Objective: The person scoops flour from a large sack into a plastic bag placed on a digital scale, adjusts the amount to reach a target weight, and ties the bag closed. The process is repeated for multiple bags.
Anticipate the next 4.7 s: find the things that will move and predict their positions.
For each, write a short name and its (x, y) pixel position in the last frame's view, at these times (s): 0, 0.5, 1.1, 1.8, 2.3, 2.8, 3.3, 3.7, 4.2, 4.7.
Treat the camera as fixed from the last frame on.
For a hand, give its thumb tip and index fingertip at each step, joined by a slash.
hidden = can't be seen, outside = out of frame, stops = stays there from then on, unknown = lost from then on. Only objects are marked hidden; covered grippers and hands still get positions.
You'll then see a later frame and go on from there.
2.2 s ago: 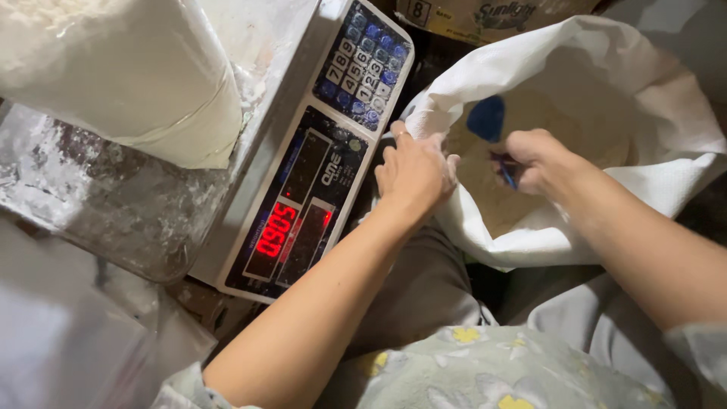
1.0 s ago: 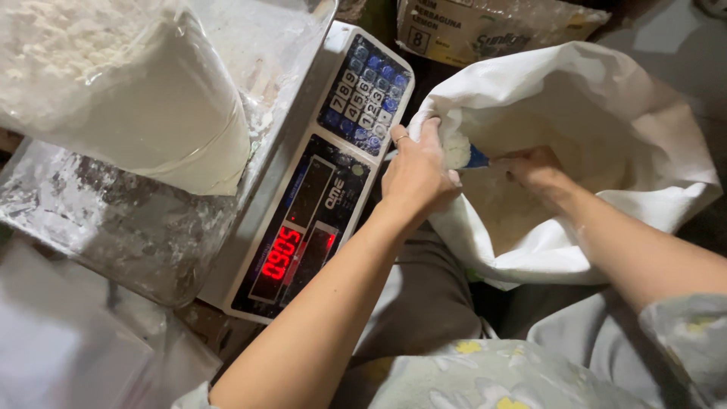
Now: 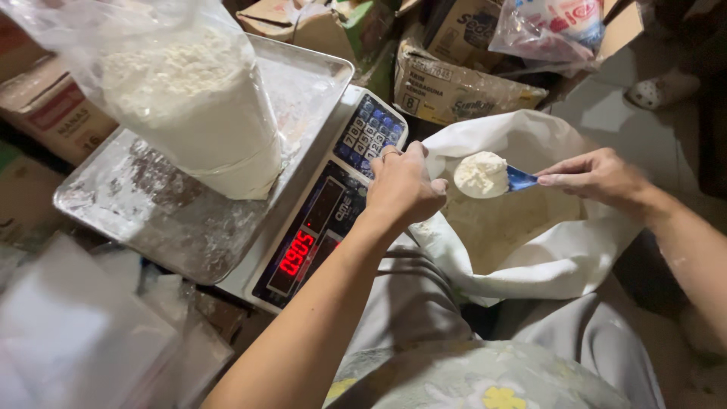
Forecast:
blue plastic scoop: (507, 178) (471, 132) outside outside outside outside (309, 25) (451, 134) (525, 197) (507, 181)
clear plastic bag of flour: (182, 91) (182, 91) (182, 91) (172, 81) stops
left hand: (441, 186)/(420, 152) (386, 144)/(361, 101) outside (24, 8)/outside outside outside (136, 93)/(84, 84) (320, 124)/(288, 95) (444, 183)/(439, 153) (434, 186)/(428, 155)
right hand: (545, 183)/(539, 180) (520, 125)/(511, 124) outside outside outside outside (397, 57)/(375, 57) (508, 141)/(492, 149) (557, 204)/(553, 213) (502, 192)/(499, 195)

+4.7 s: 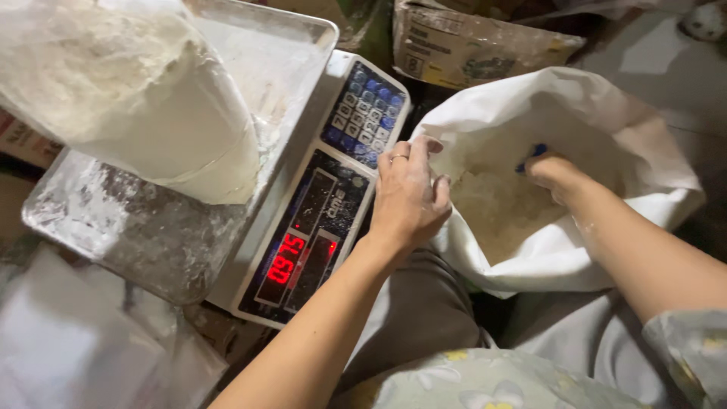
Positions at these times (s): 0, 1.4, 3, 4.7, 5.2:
blue plastic scoop: (534, 155) (509, 172) outside hidden hidden
left hand: (443, 183)/(435, 146) (445, 177)/(437, 143) outside outside outside
right hand: (526, 168)/(524, 170) (552, 172)/(548, 175) outside unknown

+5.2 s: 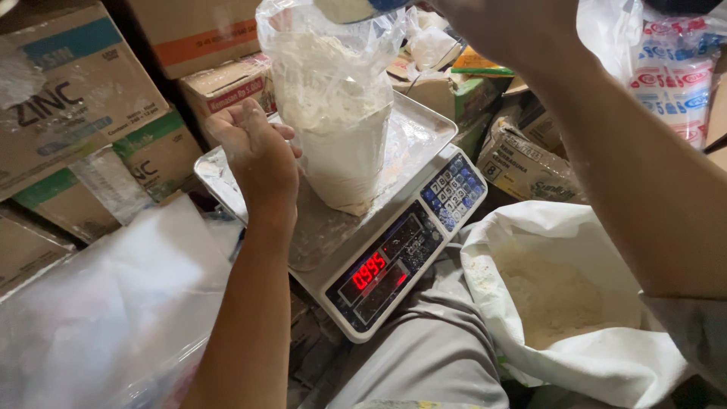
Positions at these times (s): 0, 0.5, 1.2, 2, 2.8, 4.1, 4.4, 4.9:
blue plastic scoop: hidden (392, 9) (542, 129) (616, 302) (542, 265) (161, 286) (133, 298) (133, 298)
left hand: (247, 100)/(253, 112) (259, 95)/(265, 104) (398, 129)/(386, 118) (555, 272)/(551, 245) (505, 192)/(500, 175) (188, 261)/(170, 251) (216, 264)/(199, 249) (294, 141)/(270, 128)

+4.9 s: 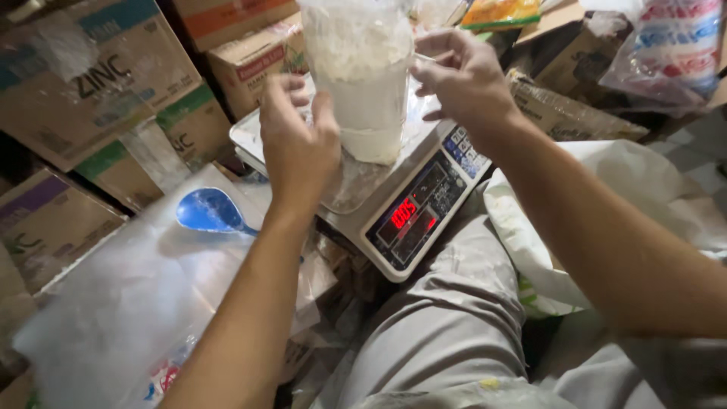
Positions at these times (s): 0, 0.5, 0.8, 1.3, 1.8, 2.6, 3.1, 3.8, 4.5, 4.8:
clear plastic bag of flour: (361, 74) (364, 62) (362, 64) (359, 52) (354, 56) (359, 95) (366, 104) (384, 98) (392, 113) (383, 107)
left hand: (324, 93)/(301, 84) outside/(300, 3) outside outside outside outside (383, 9)/(375, 3) (424, 85)/(379, 5) (404, 47)/(410, 70) (386, 13)/(382, 18)
right hand: (414, 67)/(419, 48) outside outside outside outside (355, 38)/(346, 13) (367, 38)/(369, 43) outside outside outside

